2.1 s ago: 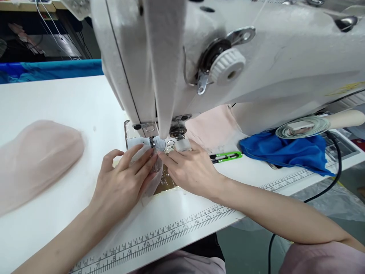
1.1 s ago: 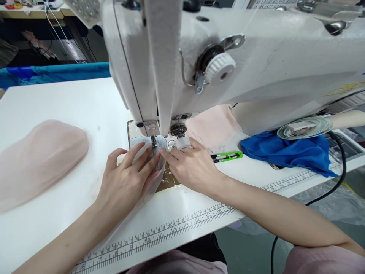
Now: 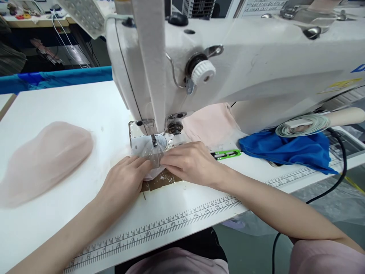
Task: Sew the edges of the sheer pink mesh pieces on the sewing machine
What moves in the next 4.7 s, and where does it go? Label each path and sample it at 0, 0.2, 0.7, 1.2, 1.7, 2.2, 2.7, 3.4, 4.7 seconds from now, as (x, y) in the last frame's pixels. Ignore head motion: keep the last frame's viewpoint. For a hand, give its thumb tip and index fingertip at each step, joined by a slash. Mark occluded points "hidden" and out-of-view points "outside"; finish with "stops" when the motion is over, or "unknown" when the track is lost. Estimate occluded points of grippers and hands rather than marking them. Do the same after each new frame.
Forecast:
sheer pink mesh piece: (153, 161) (154, 156) (155, 163) (157, 161) (156, 155) (155, 152) (155, 150) (151, 147) (154, 163)
left hand: (136, 171)/(146, 178) (149, 158)/(155, 160) (155, 170)/(155, 170) (152, 175)/(164, 166) (150, 163)/(160, 154) (150, 165)/(160, 156) (148, 163)/(159, 155) (149, 159)/(158, 151) (139, 158)/(152, 151)
right hand: (167, 160)/(164, 166) (165, 152)/(159, 152) (168, 158)/(165, 164) (170, 161)/(169, 168) (168, 151)/(167, 157) (166, 152)/(163, 157) (166, 152)/(162, 157) (167, 147)/(161, 154) (167, 162)/(164, 164)

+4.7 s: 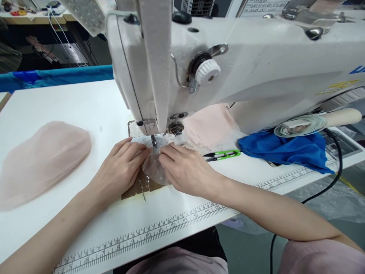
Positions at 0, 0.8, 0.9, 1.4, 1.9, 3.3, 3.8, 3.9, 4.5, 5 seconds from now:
sheer pink mesh piece: (154, 163) (161, 160) (161, 160) (162, 159) (155, 158) (154, 146) (153, 144) (153, 143) (151, 140) (151, 180)
left hand: (139, 158)/(152, 151) (142, 166)/(159, 154) (143, 166)/(159, 154) (143, 165)/(158, 153) (146, 164)/(156, 148) (145, 161)/(157, 147) (144, 160)/(155, 146) (143, 158)/(155, 144) (143, 156)/(151, 141) (142, 175)/(148, 180)
right hand: (167, 163)/(164, 164) (160, 150)/(162, 142) (161, 150)/(162, 142) (161, 150)/(161, 142) (166, 159)/(161, 156) (165, 150)/(164, 154) (159, 160)/(159, 155) (159, 158)/(158, 153) (161, 155)/(159, 147) (164, 196)/(152, 175)

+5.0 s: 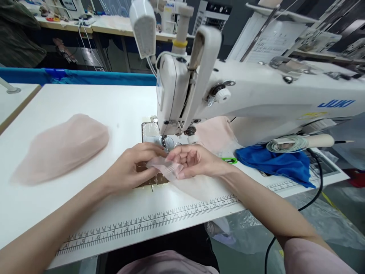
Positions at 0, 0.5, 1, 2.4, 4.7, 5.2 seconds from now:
sheer pink mesh piece: (167, 168) (142, 242) (60, 210) hidden hidden hidden
sheer pink mesh piece: hidden hidden hidden (209, 134) (173, 175) (165, 179)
left hand: (160, 164)/(163, 169) (131, 226)/(141, 212) (21, 175)/(37, 191) unknown
right hand: (178, 181)/(168, 165) (151, 196)/(136, 211) (96, 186)/(88, 191) (229, 145)/(214, 133) (174, 180)/(178, 177) (172, 162)/(170, 165)

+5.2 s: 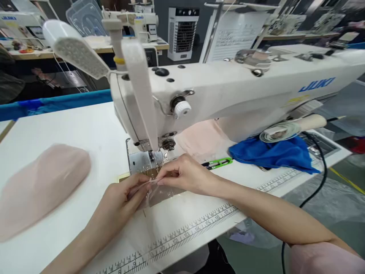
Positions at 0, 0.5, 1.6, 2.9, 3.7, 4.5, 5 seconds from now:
sheer pink mesh piece: (153, 204) (150, 205) (153, 207) (163, 203) (164, 197) (164, 194) (163, 192)
left hand: (149, 185)/(150, 185) (145, 184)/(148, 187) (146, 189)/(150, 181) (156, 195)/(157, 185) (156, 185)/(157, 170) (154, 181)/(157, 166) (151, 180)/(158, 166)
right hand: (159, 182)/(157, 186) (155, 184)/(153, 180) (157, 187)/(154, 189) (152, 180)/(150, 166) (163, 172)/(159, 165) (162, 171)/(160, 164) (161, 170)/(158, 162)

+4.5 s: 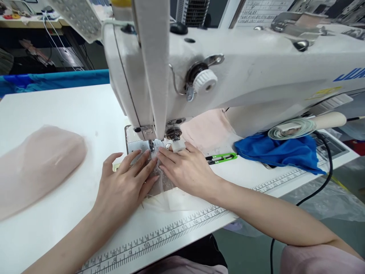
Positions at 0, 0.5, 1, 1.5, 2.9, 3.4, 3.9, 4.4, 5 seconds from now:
sheer pink mesh piece: (163, 186) (163, 184) (162, 180) (159, 171) (159, 171) (157, 164) (154, 160) (154, 160) (156, 164)
left hand: (153, 172)/(158, 157) (151, 171)/(158, 156) (150, 173)/(154, 157) (146, 181)/(142, 185) (150, 184)/(158, 174) (147, 170)/(157, 160) (145, 169)/(151, 163) (151, 163)/(150, 171) (150, 172)/(158, 165)
right hand: (162, 162)/(160, 155) (161, 161)/(159, 153) (165, 161)/(161, 155) (174, 167)/(177, 175) (168, 173)/(165, 176) (165, 160)/(165, 166) (164, 160)/(159, 162) (159, 159)/(160, 160) (166, 163)/(162, 169)

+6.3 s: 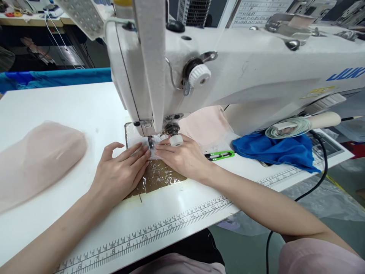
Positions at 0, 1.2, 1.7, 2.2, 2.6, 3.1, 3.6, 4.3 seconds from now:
sheer pink mesh piece: (151, 148) (148, 144) (153, 165) (157, 172) (161, 171) (162, 172) (163, 170) (158, 163)
left hand: (145, 159)/(153, 153) (147, 159)/(146, 146) (141, 163)/(145, 158) (148, 166)/(154, 157) (154, 172)/(155, 155) (155, 172)/(158, 155) (155, 171)/(157, 154) (148, 180)/(153, 170)
right hand: (163, 151)/(158, 154) (164, 147)/(159, 149) (168, 154)/(160, 161) (166, 155)/(159, 151) (163, 151)/(159, 149) (163, 151)/(157, 149) (162, 152)/(157, 148) (157, 185)/(159, 162)

